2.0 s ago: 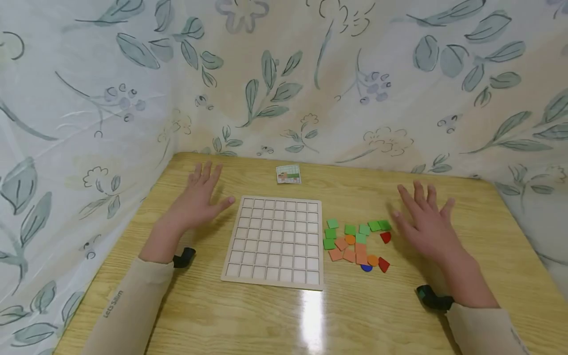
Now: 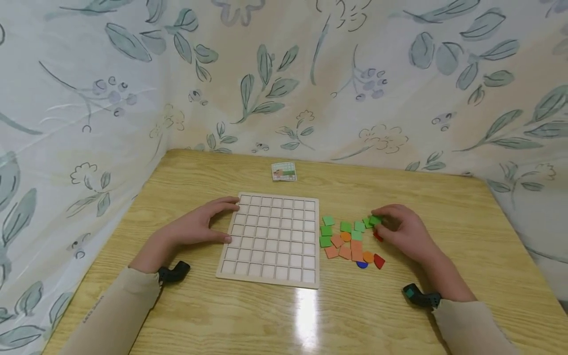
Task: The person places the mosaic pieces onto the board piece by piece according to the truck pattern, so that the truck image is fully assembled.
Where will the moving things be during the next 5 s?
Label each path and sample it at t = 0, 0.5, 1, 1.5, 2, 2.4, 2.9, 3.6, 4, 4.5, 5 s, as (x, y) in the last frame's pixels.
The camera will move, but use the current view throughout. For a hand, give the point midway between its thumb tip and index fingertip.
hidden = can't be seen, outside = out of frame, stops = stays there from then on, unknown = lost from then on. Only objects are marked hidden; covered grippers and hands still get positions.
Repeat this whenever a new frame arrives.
green square tile: (375, 221) (340, 230) (319, 235) (310, 236) stops
right hand: (375, 222) (341, 234) (318, 237) (310, 238) (310, 238) (310, 238) (321, 233) (367, 220) (373, 220) (370, 222) (370, 224)

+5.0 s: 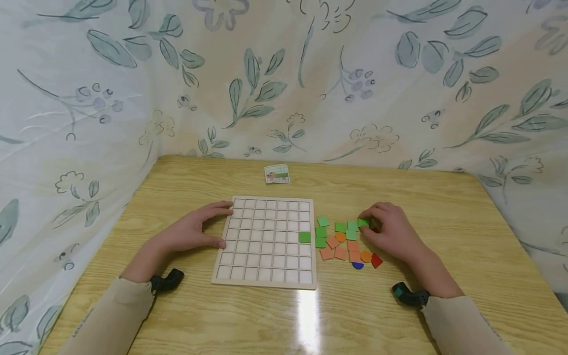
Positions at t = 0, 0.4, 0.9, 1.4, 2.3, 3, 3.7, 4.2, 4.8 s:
green square tile: (363, 223) (360, 222) (333, 230) (306, 245) (303, 251) stops
green square tile: (321, 232) (321, 232) (321, 232) hidden hidden (319, 233) (329, 233) (328, 231) (310, 233)
right hand: (363, 225) (360, 224) (333, 233) (307, 249) (303, 254) (322, 234) (331, 236) (331, 235) (313, 237)

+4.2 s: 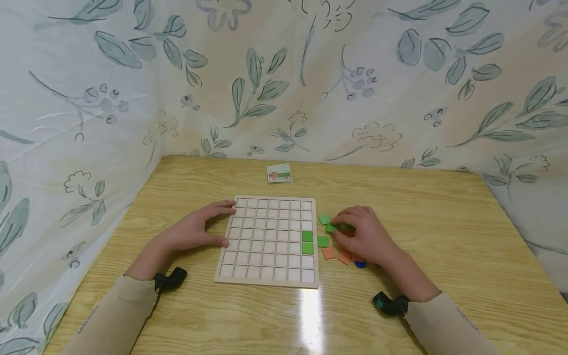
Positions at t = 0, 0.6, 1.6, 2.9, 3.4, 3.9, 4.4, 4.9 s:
green square tile: (331, 228) (314, 230) (296, 235) stops
right hand: (334, 232) (316, 234) (298, 238) (313, 237) (323, 245) (329, 247) (326, 246) (314, 247)

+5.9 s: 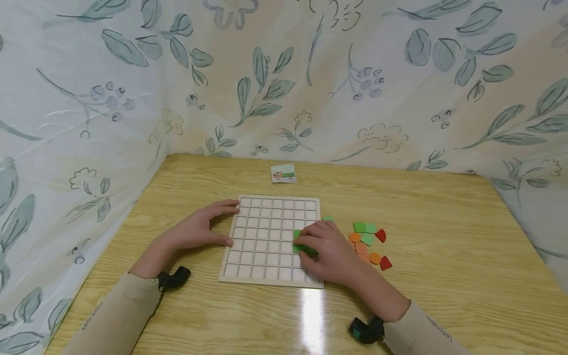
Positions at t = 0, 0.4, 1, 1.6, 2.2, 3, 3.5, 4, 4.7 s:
green square tile: (359, 227) (359, 227) (359, 227) (359, 227) (359, 226) (357, 225) (344, 224) (323, 226) (292, 233)
right hand: (299, 249) (300, 249) (311, 239) (348, 226) (359, 227) (357, 226) (346, 226) (323, 228) (291, 234)

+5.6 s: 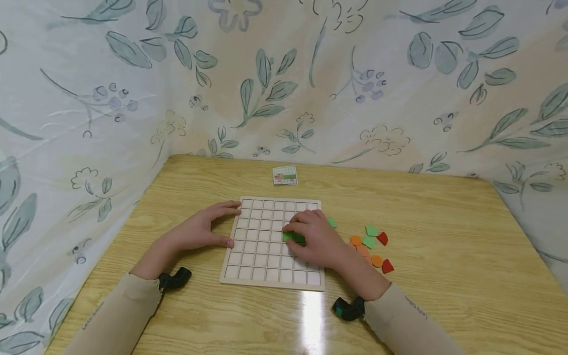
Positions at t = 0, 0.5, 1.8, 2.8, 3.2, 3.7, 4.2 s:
light green square tile: (332, 223) (332, 223) (331, 225) (331, 225) (331, 224) (313, 231) (294, 244)
right hand: (287, 238) (290, 238) (335, 225) (334, 227) (333, 225) (316, 234) (295, 248)

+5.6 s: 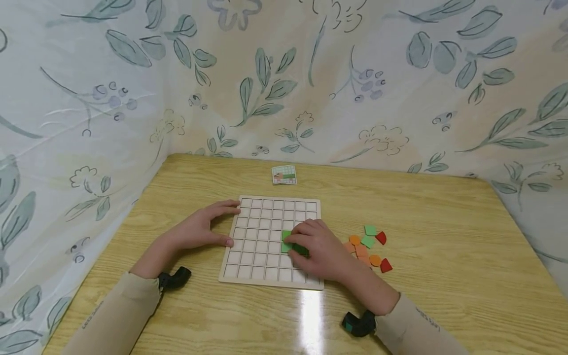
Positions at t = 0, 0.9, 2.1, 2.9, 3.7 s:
right hand: (288, 249) (297, 243) (370, 237) (373, 241) (369, 247)

